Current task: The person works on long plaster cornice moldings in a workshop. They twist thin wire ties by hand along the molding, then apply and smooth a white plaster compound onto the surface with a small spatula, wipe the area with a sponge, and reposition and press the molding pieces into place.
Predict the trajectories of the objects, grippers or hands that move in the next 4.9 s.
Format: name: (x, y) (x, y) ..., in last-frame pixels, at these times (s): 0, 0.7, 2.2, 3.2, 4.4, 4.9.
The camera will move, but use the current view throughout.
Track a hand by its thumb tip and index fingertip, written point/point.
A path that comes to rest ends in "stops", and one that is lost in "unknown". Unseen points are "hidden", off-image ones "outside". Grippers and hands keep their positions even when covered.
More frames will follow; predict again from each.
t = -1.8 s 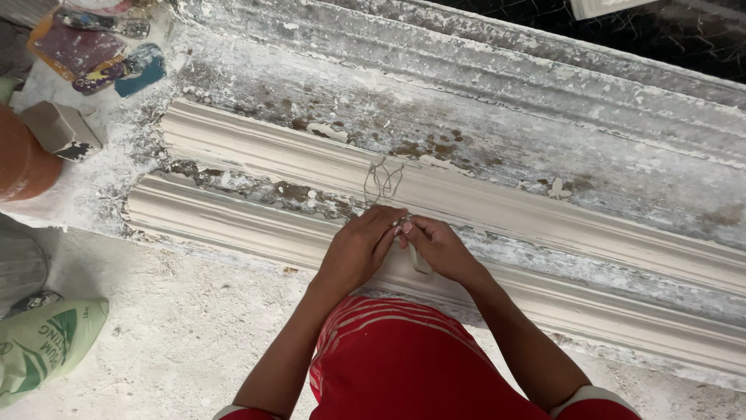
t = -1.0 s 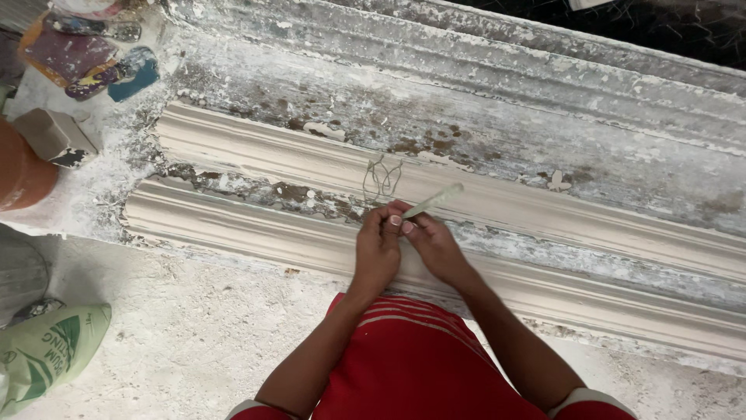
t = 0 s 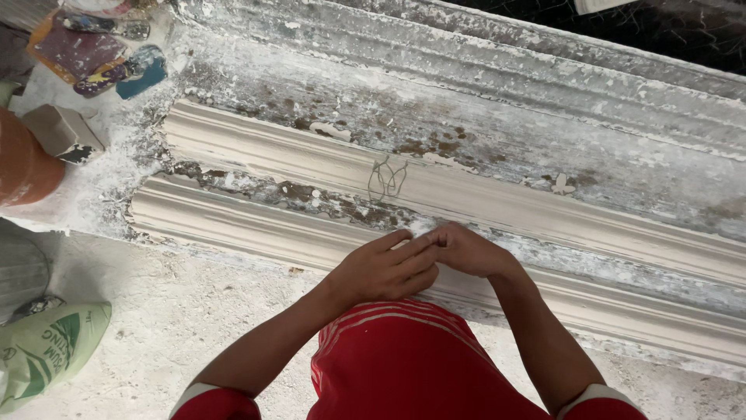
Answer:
pale green piece of string: (424, 238) (418, 239) (422, 222) (430, 225) (427, 247) (431, 237)
left hand: (424, 269)/(425, 265) (416, 234)/(418, 238) (416, 232)/(425, 229) (430, 233)/(429, 226) (409, 253)/(404, 268) (415, 258)/(433, 258)
right hand: (418, 252)/(414, 259) (425, 235)/(429, 236) (427, 227)/(430, 218) (440, 225)/(437, 220) (450, 242)/(445, 252) (451, 221)/(451, 225)

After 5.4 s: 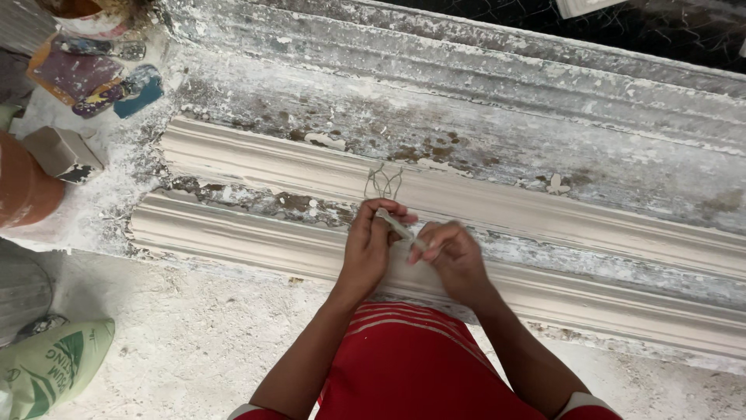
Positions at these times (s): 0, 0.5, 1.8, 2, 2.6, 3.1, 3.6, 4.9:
pale green piece of string: (402, 230) (432, 233) (395, 230) (391, 238) (416, 243) (380, 243) hidden hidden
bunch of green string loops: (384, 183) (384, 183) (384, 183) (384, 183) (384, 183) (384, 183) (386, 186) (396, 193)
left hand: (384, 214)/(400, 210) (418, 250)/(411, 251) (386, 215)/(380, 214) (384, 219)/(379, 209) (411, 259)/(414, 257) (376, 230)/(370, 226) (372, 208)/(374, 203) (385, 215)/(384, 205)
right hand: (425, 246)/(431, 248) (450, 222)/(451, 223) (408, 251)/(413, 248) (408, 254)/(410, 253) (428, 234)/(433, 233) (403, 255)/(407, 254) (436, 221)/(430, 221) (440, 234)/(435, 233)

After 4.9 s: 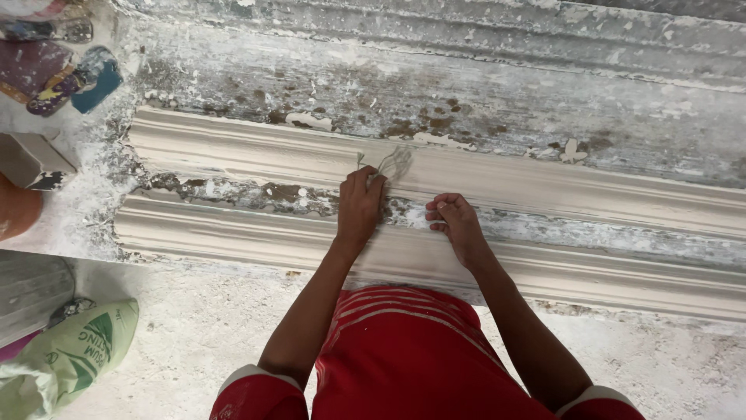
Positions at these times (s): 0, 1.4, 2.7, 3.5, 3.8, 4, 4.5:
bunch of green string loops: (392, 166) (465, 207) outside outside hidden hidden hidden
left hand: (382, 188)/(380, 177) (452, 212)/(451, 203) (637, 95)/(629, 59) (487, 194)/(475, 176) (433, 208)/(453, 208) (395, 238)/(399, 246) (206, 270)/(216, 257)
right hand: (442, 203)/(437, 202) (467, 215)/(464, 192) outside outside (469, 200)/(445, 194) (408, 237)/(393, 241) (241, 238)/(242, 236)

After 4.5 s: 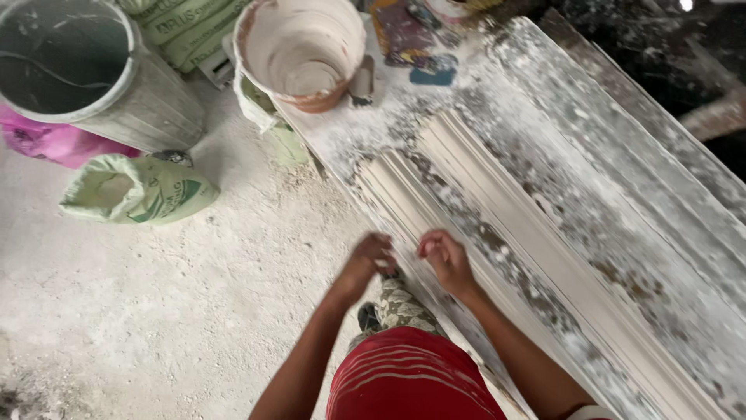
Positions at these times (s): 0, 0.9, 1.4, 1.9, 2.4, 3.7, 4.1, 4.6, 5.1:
orange plaster-coated bucket: (300, 52) (283, 47) (375, 31) (361, 20) stops
square plaster-coated scoop: (361, 82) (302, 54) (383, 53) (377, 43) (377, 43) hidden hidden hidden hidden
putty knife with purple and yellow handle: (420, 60) (420, 60) (420, 60) (420, 60) (432, 82) (335, 195) (350, 188) (359, 178) hidden
left hand: (386, 245)/(390, 241) (242, 100)/(232, 88) (355, 69)/(344, 67) (362, 73)/(357, 62) (414, 124)/(414, 115) (338, 228)/(341, 215) (355, 224)/(355, 222) (354, 213)/(359, 204) (391, 204)/(388, 201)
right hand: (424, 245)/(418, 243) (313, 113)/(332, 56) (404, 168)/(422, 157) (372, 259)/(396, 248) (382, 235)/(389, 240) (400, 209)/(401, 215) (403, 217)/(409, 212) (405, 218)/(399, 203) (399, 223)/(396, 209)

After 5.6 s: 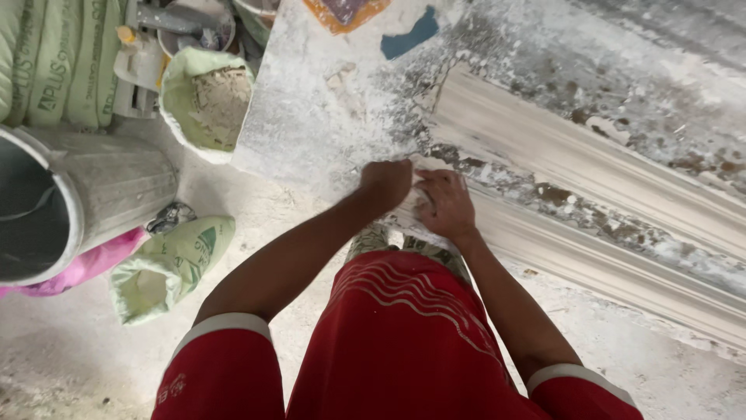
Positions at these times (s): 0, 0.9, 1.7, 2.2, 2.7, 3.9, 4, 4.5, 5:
putty knife with purple and yellow handle: hidden (398, 155) (417, 149) (417, 115) (409, 141) (405, 70) (404, 75) (417, 48) (507, 141)
blue plastic scraper: (409, 36) (409, 36) (409, 36) (409, 36) (409, 36) (402, 35) (404, 40) outside outside
left hand: (401, 177)/(399, 170) (399, 166)/(399, 145) (418, 160)/(416, 145) (421, 126)/(421, 118) (411, 150)/(415, 129) (412, 65)/(415, 39) (407, 66)/(413, 52) (427, 31)/(425, 31) (463, 145)/(473, 109)
right hand: (425, 204)/(421, 189) (417, 109)/(419, 119) (461, 106)/(459, 98) (442, 107)/(456, 112) (457, 106)/(455, 110) (460, 112)/(462, 106) (459, 111)/(464, 108) (480, 96)/(470, 91) (514, 160)/(511, 121)

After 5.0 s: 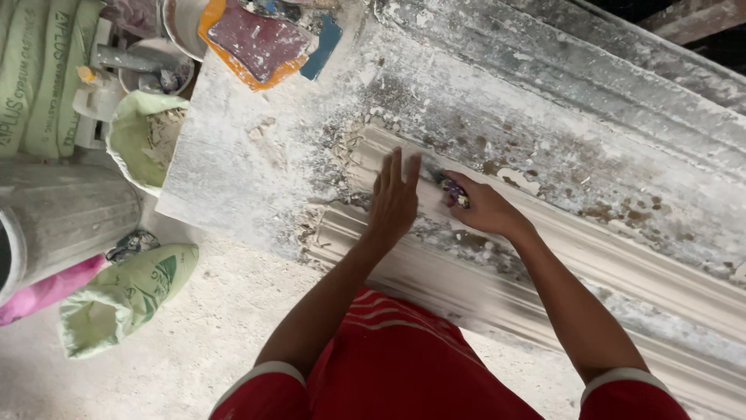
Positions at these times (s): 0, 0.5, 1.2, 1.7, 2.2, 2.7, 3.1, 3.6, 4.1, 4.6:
putty knife with purple and yellow handle: (448, 186) (397, 160) (401, 157) (380, 139) (439, 164) (738, 301) (743, 295) outside outside outside
left hand: (403, 190)/(410, 158) (371, 167)/(374, 155) (388, 174)/(382, 160) (355, 138)/(380, 131) (426, 157)/(448, 159) (734, 300)/(721, 295) (730, 286)/(743, 284) outside outside outside
right hand: (447, 208)/(445, 170) (410, 176)/(397, 154) (497, 250)/(517, 224) (529, 266)/(549, 249) (585, 303)/(607, 293) (586, 312)/(608, 298) (745, 374)/outside outside outside outside

